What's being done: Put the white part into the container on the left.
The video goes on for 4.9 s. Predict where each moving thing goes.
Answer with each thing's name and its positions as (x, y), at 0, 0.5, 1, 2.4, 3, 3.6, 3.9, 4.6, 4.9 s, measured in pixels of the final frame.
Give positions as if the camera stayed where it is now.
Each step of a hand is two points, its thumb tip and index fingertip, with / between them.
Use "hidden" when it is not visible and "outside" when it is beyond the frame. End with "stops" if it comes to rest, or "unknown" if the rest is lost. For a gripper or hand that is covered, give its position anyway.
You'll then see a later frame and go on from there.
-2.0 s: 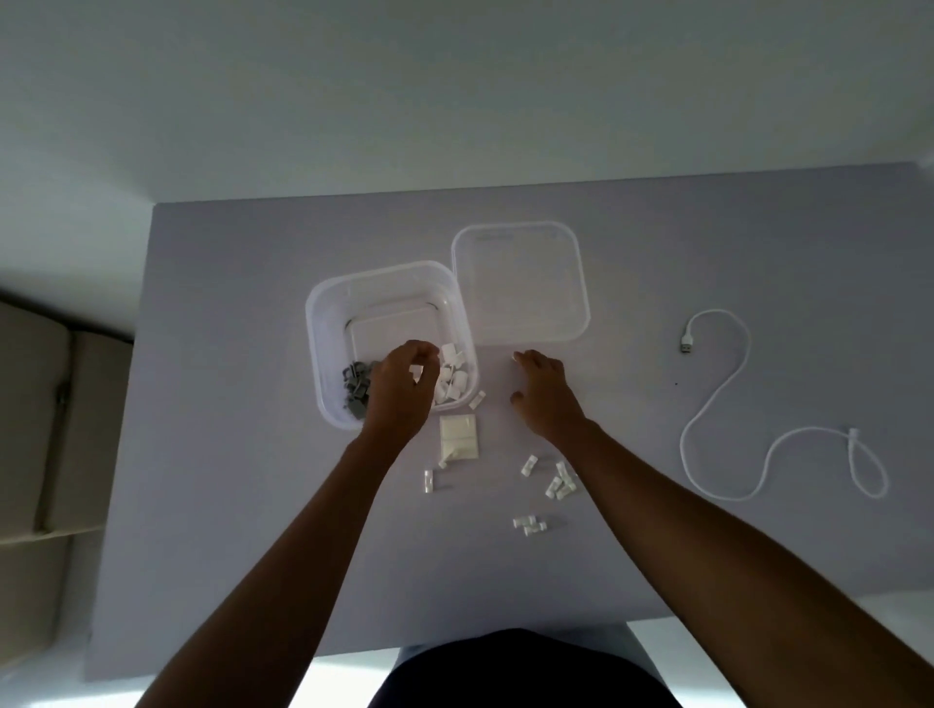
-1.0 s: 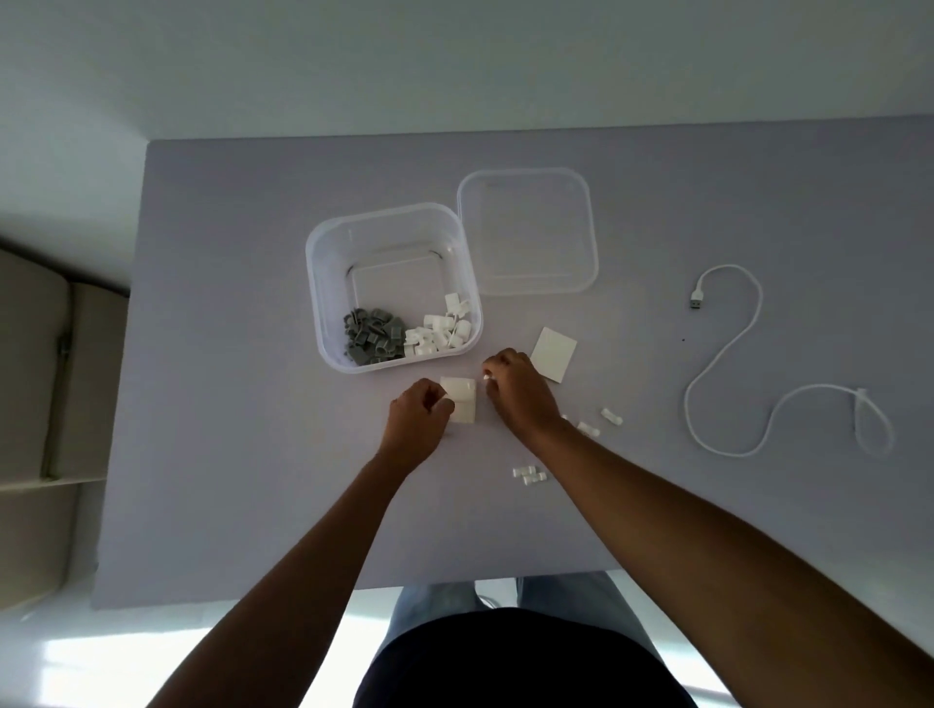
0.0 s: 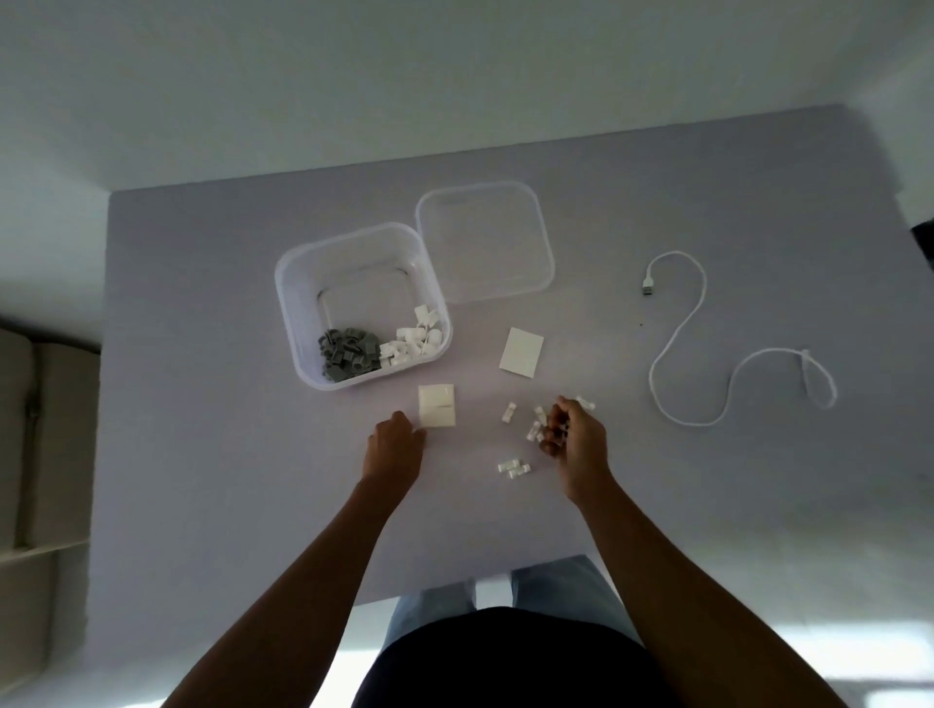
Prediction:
small white part: (508, 413) (508, 413) (513, 409) (520, 384) hidden hidden hidden hidden hidden
bunch of small white parts: (537, 425) (537, 425) (537, 425) (537, 425) (537, 425) (537, 425) (537, 425) (537, 425) (558, 417)
small white part: (571, 416) (571, 416) (571, 416) (571, 416) (571, 416) (568, 411) (579, 406) (597, 446) hidden
left hand: (420, 428)/(407, 434) (476, 416)/(469, 412) (522, 415)/(500, 407) (516, 387)/(510, 392) (527, 371)/(518, 397) (513, 434)/(502, 424) (511, 421)/(498, 427) (536, 461)/(510, 450) (530, 466)/(516, 453)
right hand: (557, 405)/(554, 419) (533, 434)/(558, 421) (543, 425)/(548, 420) (609, 420)/(609, 422) (622, 390)/(625, 410) (586, 412)/(586, 409) (598, 409)/(599, 420) (613, 429)/(613, 439) (564, 422)/(582, 421)

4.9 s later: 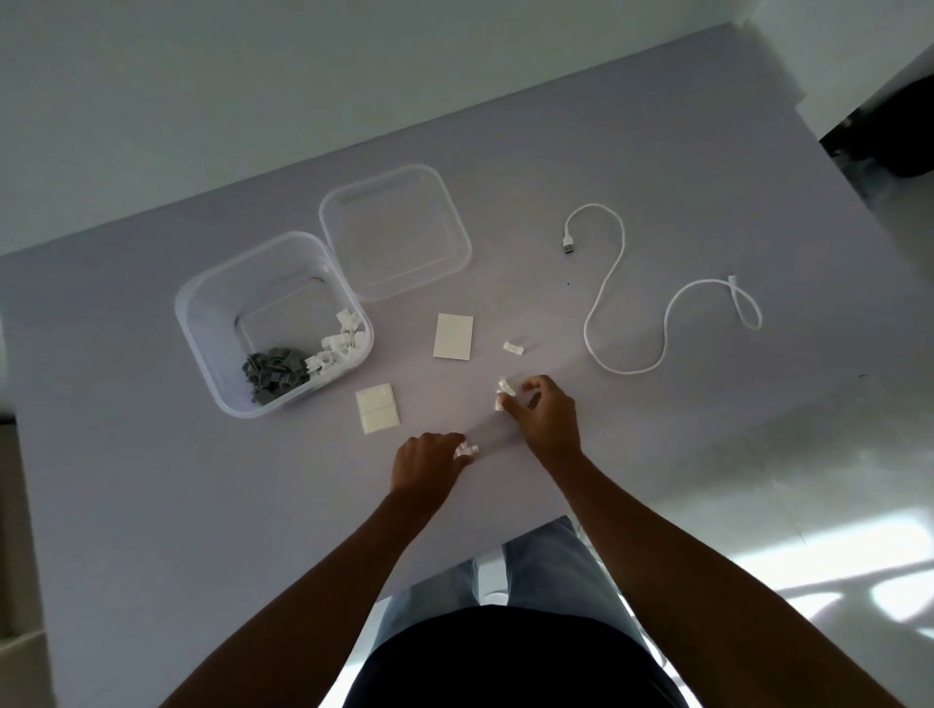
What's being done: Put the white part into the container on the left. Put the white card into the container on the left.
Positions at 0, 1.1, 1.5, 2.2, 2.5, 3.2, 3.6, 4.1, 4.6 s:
cluster of small white parts: (466, 450) (398, 402) (347, 372) (258, 320) stops
bunch of small white parts: (504, 393) (458, 409) (464, 401) (341, 306) (304, 316) (257, 316) stops
left hand: (474, 448)/(462, 438) (402, 401)/(400, 418) (367, 378)/(369, 398) (262, 325)/(261, 331) (242, 321)/(242, 316) (201, 324)/(177, 312) (214, 312)/(174, 299) (435, 380)/(430, 361) (463, 374)/(452, 345)
right hand: (500, 397)/(521, 393) (467, 413)/(477, 401) (463, 406)/(470, 396) (323, 289)/(321, 303) (296, 304)/(284, 308) (243, 280)/(243, 307) (286, 270)/(274, 284) (510, 360)/(505, 335) (507, 344)/(510, 343)

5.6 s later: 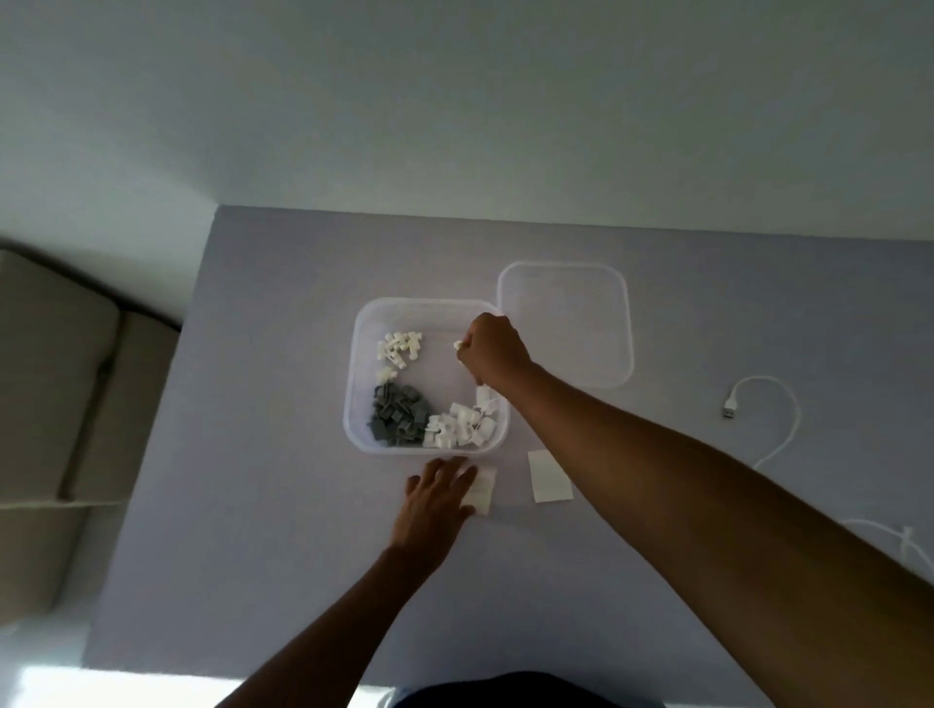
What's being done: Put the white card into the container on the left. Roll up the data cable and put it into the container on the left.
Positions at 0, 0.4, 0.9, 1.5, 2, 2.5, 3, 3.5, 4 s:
white data cable: (785, 444) (785, 444) (785, 444) (785, 444) (785, 444) (785, 444) (785, 444) (785, 444) (768, 486)
creased white card: (480, 489) (467, 493) (476, 490) (458, 368) (439, 358) stops
plain white card: (550, 476) (550, 476) (550, 476) (558, 472) (491, 358) (472, 365) stops
small white part: (458, 346) (443, 352) (437, 351) hidden hidden hidden hidden hidden hidden
left hand: (471, 517)/(470, 475) (466, 514)/(457, 471) (481, 497)/(469, 482) (454, 369)/(445, 358) (437, 358)/(433, 342) (443, 323)/(433, 307) (570, 349)/(565, 324) (580, 409)/(564, 382) (619, 402)/(605, 358)
right hand: (463, 350)/(471, 357) (452, 354)/(456, 361) (554, 367)/(549, 364) (560, 481)/(563, 460) (492, 361)/(500, 349) (489, 327)/(491, 313) (621, 371)/(641, 360) (719, 418)/(714, 388) (725, 401)/(724, 412)

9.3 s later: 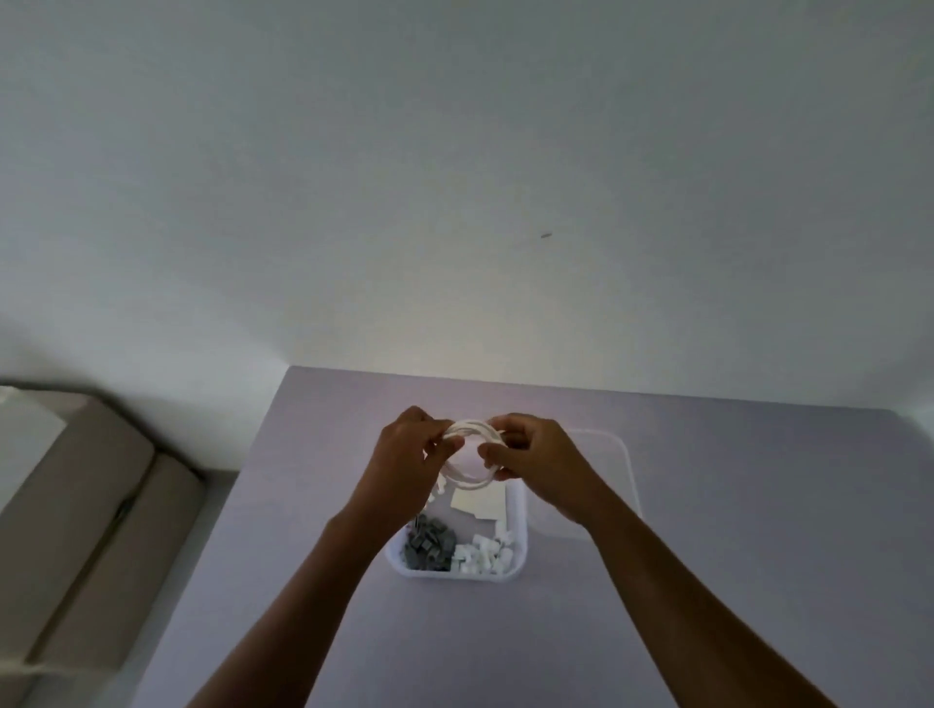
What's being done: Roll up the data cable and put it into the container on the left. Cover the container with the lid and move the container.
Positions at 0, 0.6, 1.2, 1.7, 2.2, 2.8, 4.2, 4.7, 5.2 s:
clear plastic container: (460, 518) (460, 518) (460, 518) (460, 518) (460, 518) (460, 518) (469, 523) (576, 494) (611, 472)
clear plastic lid: (591, 474) (591, 474) (591, 474) (592, 503) (604, 471) (460, 499) (469, 517) (574, 488) (607, 467)
white data cable: (471, 454) (462, 515) (461, 515) (461, 515) (461, 515) (461, 515) (474, 524) (574, 497) (607, 478)
creased white card: (466, 499) (466, 499) (466, 499) (466, 499) (466, 499) (466, 499) (481, 500) (576, 477) (606, 457)
plain white card: (490, 502) (490, 502) (490, 502) (490, 502) (490, 502) (490, 502) (505, 511) (600, 488) (628, 469)
cluster of small white parts: (430, 486) (430, 486) (430, 486) (430, 486) (430, 486) (430, 486) (443, 493) (544, 468) (576, 448)
left hand: (458, 434)/(459, 435) (445, 499)/(446, 500) (538, 448)/(540, 438) (574, 523)/(537, 501) (568, 465)/(537, 460) (410, 488)/(395, 485) (418, 505)/(415, 515) (531, 476)/(523, 484) (567, 461)/(550, 456)
right hand: (481, 446)/(485, 435) (482, 504)/(480, 507) (593, 472)/(594, 457) (643, 545)/(657, 531) (664, 507)/(672, 486) (513, 513)/(520, 513) (523, 542)/(525, 540) (639, 517)/(635, 514) (674, 493)/(664, 496)

